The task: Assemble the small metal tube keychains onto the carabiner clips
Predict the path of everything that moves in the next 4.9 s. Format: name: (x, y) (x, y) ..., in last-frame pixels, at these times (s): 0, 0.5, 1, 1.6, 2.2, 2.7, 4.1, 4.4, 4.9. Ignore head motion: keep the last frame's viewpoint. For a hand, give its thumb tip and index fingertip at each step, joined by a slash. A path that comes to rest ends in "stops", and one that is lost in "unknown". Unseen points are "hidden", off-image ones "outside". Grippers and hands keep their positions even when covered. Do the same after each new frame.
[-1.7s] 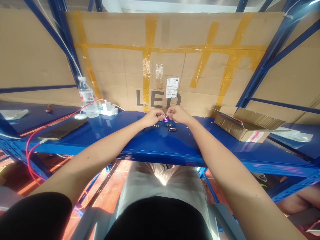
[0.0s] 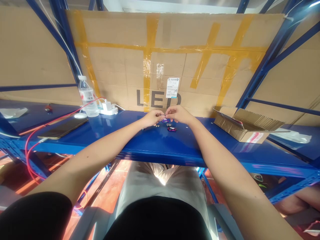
small magenta metal tube: (163, 116) (163, 116) (161, 117) hidden hidden hidden (148, 113) (146, 118) (142, 123)
small metal carabiner clip: (166, 115) (168, 114) (173, 123) hidden hidden hidden hidden hidden hidden
left hand: (167, 116)/(164, 119) (165, 114)/(165, 118) (160, 116)/(162, 115) (154, 122)/(158, 124) (152, 122)/(158, 126) (151, 121)/(157, 125) (149, 114)/(152, 114) (148, 116)/(148, 115) (144, 121)/(142, 121)
right hand: (166, 117)/(166, 116) (170, 116)/(169, 117) (175, 125)/(174, 125) (175, 120)/(174, 121) stops

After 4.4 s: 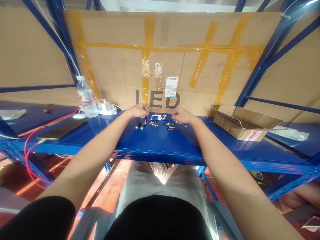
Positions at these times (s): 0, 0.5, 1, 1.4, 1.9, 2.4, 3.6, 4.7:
small magenta metal tube: (146, 118) (141, 123) (141, 125) (141, 125) (141, 125) (141, 125) hidden hidden
left hand: (147, 116)/(147, 114) (143, 120)/(142, 121) (143, 121)/(142, 122) (142, 118)/(141, 118) (153, 119)/(155, 120) (154, 116)/(156, 117) (161, 113)/(161, 117) (161, 116)/(159, 119)
right hand: (173, 120)/(173, 120) (173, 119)/(173, 120) (173, 119)/(173, 120) (172, 117)/(169, 119) (170, 119)/(164, 120) (168, 119)/(165, 118) (162, 117)/(158, 115) (163, 114)/(164, 120)

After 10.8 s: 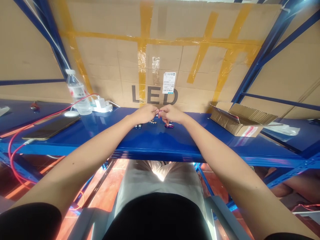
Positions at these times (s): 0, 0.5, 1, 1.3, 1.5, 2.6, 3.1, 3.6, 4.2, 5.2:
left hand: (158, 111)/(155, 118) (158, 111)/(154, 116) (158, 113)/(152, 118) (156, 118)/(153, 121) (157, 117)/(154, 120) (156, 113)/(152, 115) (158, 115)/(155, 120) (160, 117)/(156, 121) (160, 114)/(157, 120) (158, 113)/(157, 119)
right hand: (159, 114)/(160, 118) (161, 114)/(159, 117) (163, 113)/(158, 115) (162, 117)/(156, 120) (161, 116)/(158, 120) (165, 111)/(163, 113) (165, 114)/(163, 117) stops

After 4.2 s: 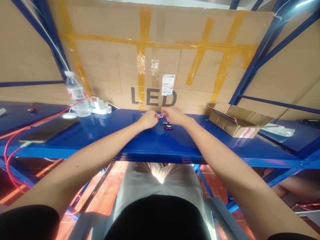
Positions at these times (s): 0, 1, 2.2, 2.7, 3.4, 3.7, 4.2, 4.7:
left hand: (159, 116)/(156, 121) (157, 115)/(156, 120) (158, 115)/(160, 120) (156, 118)/(156, 122) (161, 118)/(157, 122) (164, 120)/(157, 124) (165, 110)/(158, 117) (168, 110)/(159, 119)
right hand: (166, 115)/(163, 118) (164, 116)/(162, 118) (160, 122)/(163, 123) (160, 120)/(164, 122) (163, 118)/(166, 124) (164, 121)/(164, 125) (162, 112)/(165, 118) (163, 111)/(165, 119)

